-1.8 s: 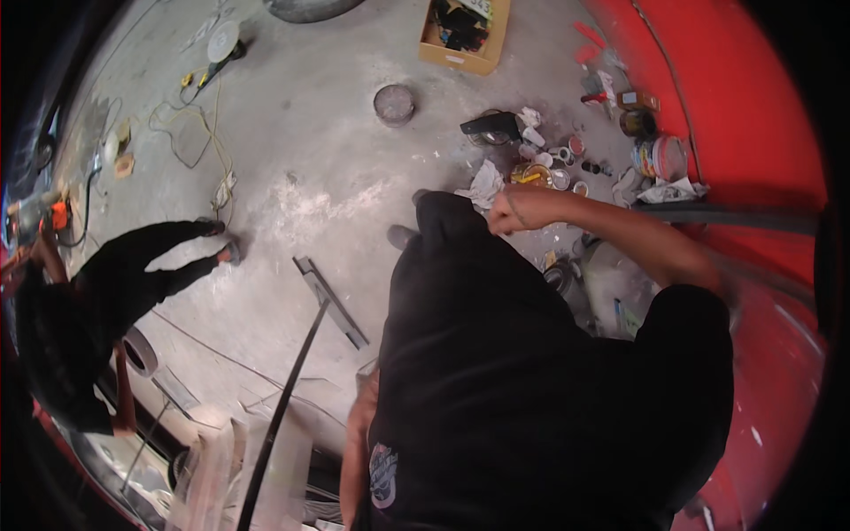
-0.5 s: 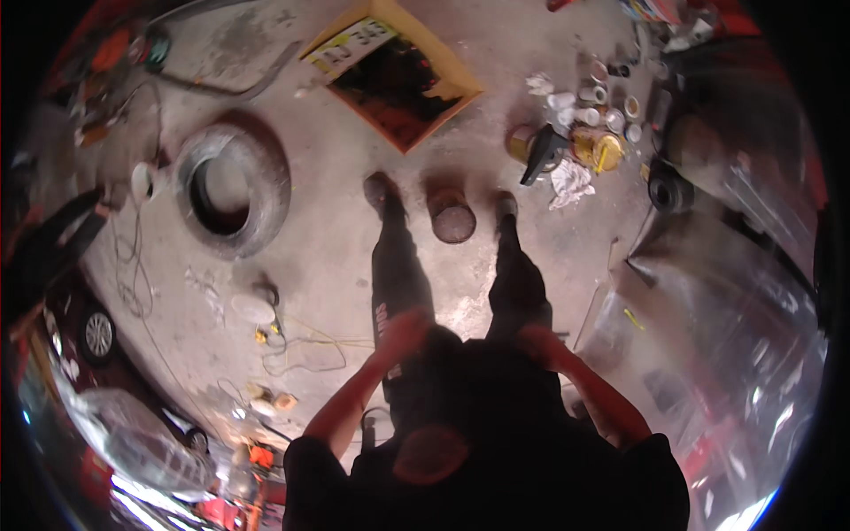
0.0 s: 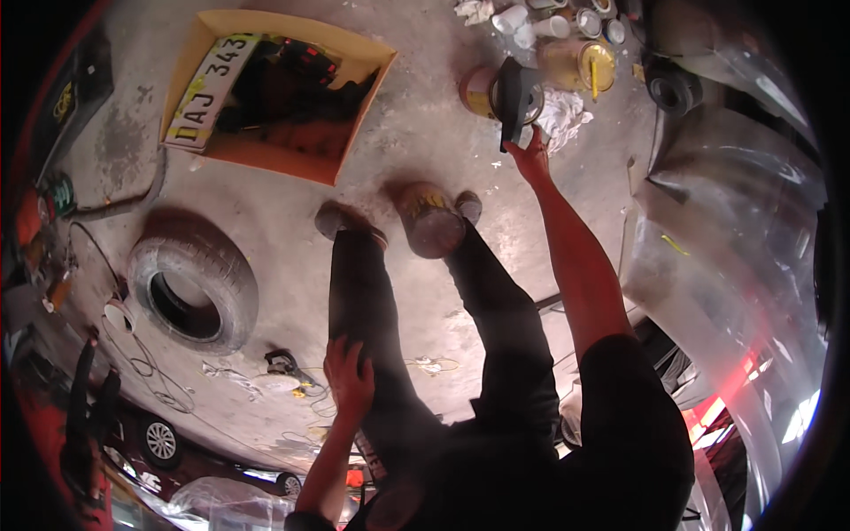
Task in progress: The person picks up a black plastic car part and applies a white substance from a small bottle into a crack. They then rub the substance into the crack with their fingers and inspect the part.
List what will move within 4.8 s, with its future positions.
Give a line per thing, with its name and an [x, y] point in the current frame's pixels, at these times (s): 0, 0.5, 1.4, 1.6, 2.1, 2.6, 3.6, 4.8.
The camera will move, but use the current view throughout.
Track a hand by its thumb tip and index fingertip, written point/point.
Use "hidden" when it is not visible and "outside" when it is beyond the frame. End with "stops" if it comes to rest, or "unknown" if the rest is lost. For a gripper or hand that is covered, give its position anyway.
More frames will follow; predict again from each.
black plastic car mud flap: [514, 98] [518, 89] outside outside outside outside outside outside
left hand: [367, 362]/[358, 344] [373, 361]/[365, 345] outside outside outside outside outside outside
right hand: [505, 145]/[533, 124] [519, 137]/[539, 107] outside outside outside outside unknown

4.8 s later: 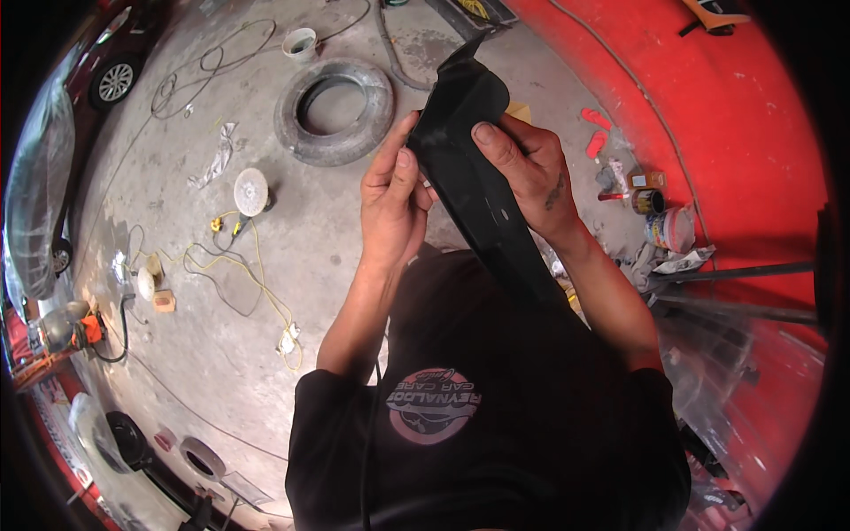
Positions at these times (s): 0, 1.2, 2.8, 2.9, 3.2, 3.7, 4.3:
black plastic car mud flap: [467, 166] [454, 164] [474, 211] [474, 211] [475, 212] [484, 200] [479, 206]
left hand: [403, 149]/[412, 116] [406, 157]/[398, 117] [444, 249]/[438, 179] [445, 250]/[438, 180] [449, 246]/[431, 170] [456, 234]/[434, 174] [452, 235]/[436, 182]
right hand: [477, 132]/[468, 142] [461, 147]/[457, 141] [475, 197]/[469, 193] [476, 198]/[469, 194] [480, 203]/[471, 194] [486, 186]/[485, 180] [470, 187]/[476, 185]

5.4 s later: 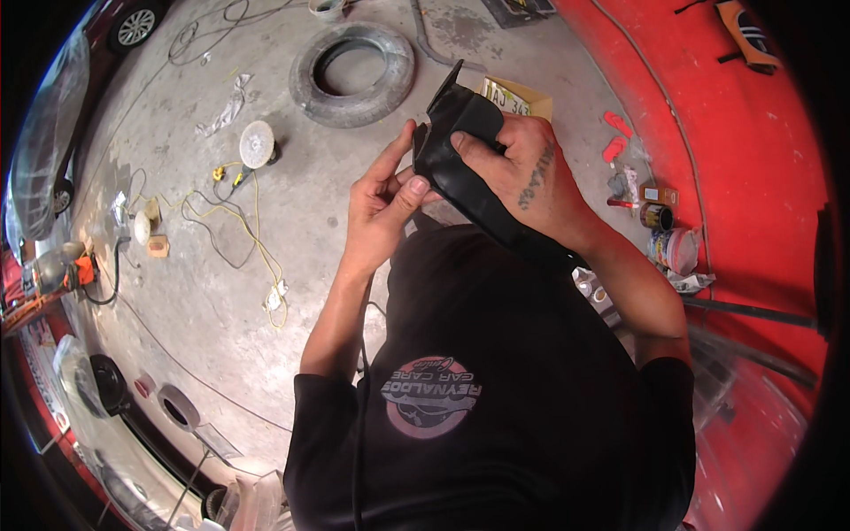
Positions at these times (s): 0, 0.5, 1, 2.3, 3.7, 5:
black plastic car mud flap: [467, 173] [464, 178] [468, 183] [466, 200] [465, 184] [465, 162]
left hand: [427, 179]/[408, 126] [429, 191]/[415, 136] [435, 204]/[430, 152] [438, 235]/[434, 175] [435, 225]/[416, 149] [430, 198]/[417, 139]
right hand: [461, 139]/[470, 146] [454, 145]/[468, 154] [459, 159]/[471, 161] [488, 202]/[520, 196] [492, 199]/[512, 198] [489, 184]/[505, 183]

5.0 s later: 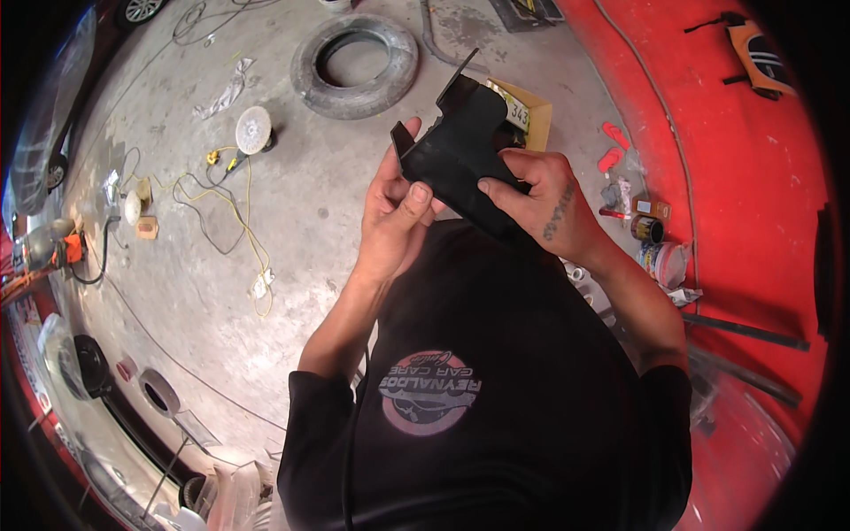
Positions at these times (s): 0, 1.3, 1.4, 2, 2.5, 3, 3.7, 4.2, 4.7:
black plastic car mud flap: [465, 159] [430, 176] [429, 174] [415, 161] [408, 161] [419, 163] [429, 164] [315, 182] [272, 155]
left hand: [428, 193]/[418, 134] [414, 210]/[401, 143] [409, 209]/[398, 145] [384, 196]/[382, 136] [378, 198]/[385, 141] [409, 209]/[383, 137] [424, 216]/[415, 165] [304, 209]/[295, 185] [260, 168]/[262, 158]
right hand: [488, 183]/[503, 183] [475, 201]/[464, 186] [480, 203]/[467, 190] [495, 211]/[474, 195] [471, 228]/[471, 194] [454, 235]/[469, 168] [462, 232]/[465, 160] [492, 235]/[489, 220] [476, 270]/[473, 269]

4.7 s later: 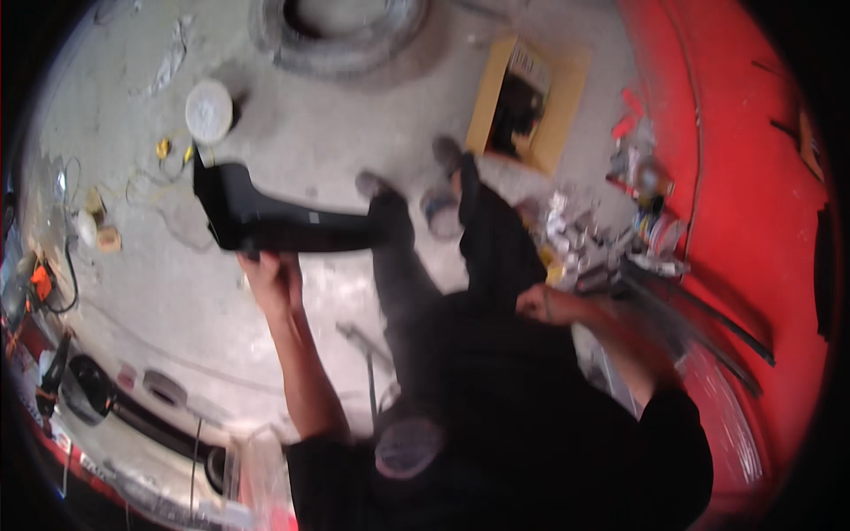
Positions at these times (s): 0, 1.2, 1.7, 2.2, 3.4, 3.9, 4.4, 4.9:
black plastic car mud flap: [272, 222] [300, 161] [328, 139] [338, 172] [342, 187] stops
small white glue bottle: [473, 42] [457, 36] [393, 71] [384, 154] [366, 196] [364, 196] [360, 198] [357, 198]
left hand: [265, 260]/[255, 221] [310, 165]/[296, 151] [327, 158]/[310, 144] [346, 190]/[312, 173] [366, 198]/[319, 194] stops
right hand: [523, 315]/[518, 312] [457, 40]/[464, 35] [400, 72]/[397, 61] [394, 141]/[386, 136] [383, 178]/[374, 176] stops

